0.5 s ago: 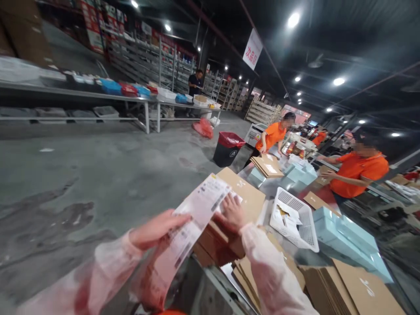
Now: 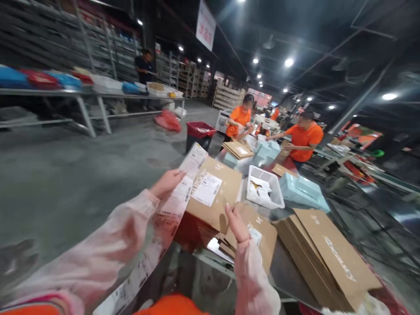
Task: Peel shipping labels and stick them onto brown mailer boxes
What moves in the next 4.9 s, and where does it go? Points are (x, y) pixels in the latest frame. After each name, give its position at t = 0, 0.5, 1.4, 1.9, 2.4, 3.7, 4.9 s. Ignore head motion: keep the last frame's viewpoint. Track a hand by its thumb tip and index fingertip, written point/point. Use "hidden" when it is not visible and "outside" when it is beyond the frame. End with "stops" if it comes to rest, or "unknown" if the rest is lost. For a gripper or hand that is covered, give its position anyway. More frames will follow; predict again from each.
strip of shipping labels: (176, 199) (199, 225) (180, 233) (159, 219) (189, 184) (183, 230) (183, 197)
flat brown mailer box: (213, 192) (235, 229) (235, 229) (235, 229) (235, 229) hidden hidden
flat brown mailer box: hidden (187, 184) (187, 184) (187, 184) (230, 182) (250, 229) (250, 229)
flat brown mailer box: hidden hidden hidden hidden hidden (195, 183) (217, 186)
white shipping label: (206, 188) (243, 231) (243, 231) (243, 231) (243, 231) hidden hidden
white shipping label: hidden (216, 188) (196, 186) (196, 188) (226, 189) (245, 226) (245, 226)
white shipping label: hidden hidden hidden (173, 177) (198, 160) (187, 216) (212, 191)
left hand: (196, 173)/(194, 179) (203, 214)/(204, 210) (191, 223)/(195, 220) (170, 195)/(173, 205) (196, 177)/(198, 182) (194, 217)/(186, 218) (192, 176)/(192, 184)
right hand: (229, 202)/(231, 196) (258, 233)/(266, 217) (208, 177)/(211, 178) (182, 223)/(178, 206) (247, 208)/(252, 200) (195, 201)/(196, 203) (233, 210)/(235, 204)

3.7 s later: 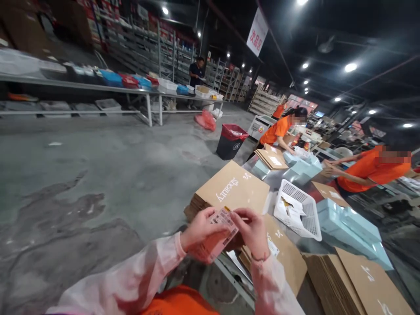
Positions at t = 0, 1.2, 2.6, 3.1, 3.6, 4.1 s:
strip of shipping labels: (215, 236) (218, 201) (213, 236) (188, 215) (210, 223) (234, 233)
flat brown mailer box: (233, 191) (252, 198) (288, 261) (288, 261) (288, 261) hidden
flat brown mailer box: hidden hidden (235, 191) (235, 191) (264, 236) (284, 267)
white shipping label: (222, 223) (245, 202) (285, 268) (285, 268) (285, 268) hidden
white shipping label: hidden hidden (223, 221) (228, 197) (251, 228) (284, 272)
white shipping label: hidden hidden hidden (203, 182) (232, 192) (266, 205)
left hand: (228, 226)/(218, 224) (230, 183)/(227, 189) (230, 227)/(227, 225) (188, 221)/(192, 225) unknown
right hand: (231, 210)/(231, 212) (266, 231)/(266, 223) (234, 202)/(232, 203) (214, 206)/(220, 191) unknown

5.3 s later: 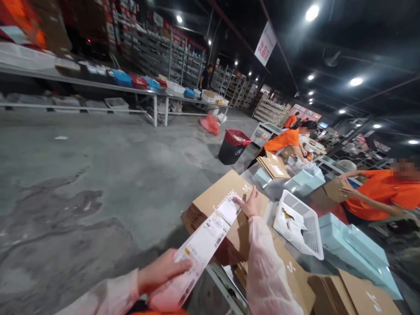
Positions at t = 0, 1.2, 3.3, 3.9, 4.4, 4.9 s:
strip of shipping labels: (194, 258) (244, 249) (231, 199) (229, 279) (208, 262) (177, 293)
flat brown mailer box: hidden (231, 210) (271, 219) (289, 294) stops
white shipping label: (228, 208) (302, 303) hidden hidden hidden hidden
white shipping label: (207, 238) (256, 225) (262, 224) (276, 294) (276, 294) hidden
white shipping label: hidden (229, 280) (242, 187) (242, 271) (215, 254) (225, 211)
left hand: (194, 263)/(197, 270) (240, 263)/(240, 247) (234, 200)/(233, 198) (232, 284)/(239, 270) (217, 235)/(204, 248) (183, 271)/(175, 282)

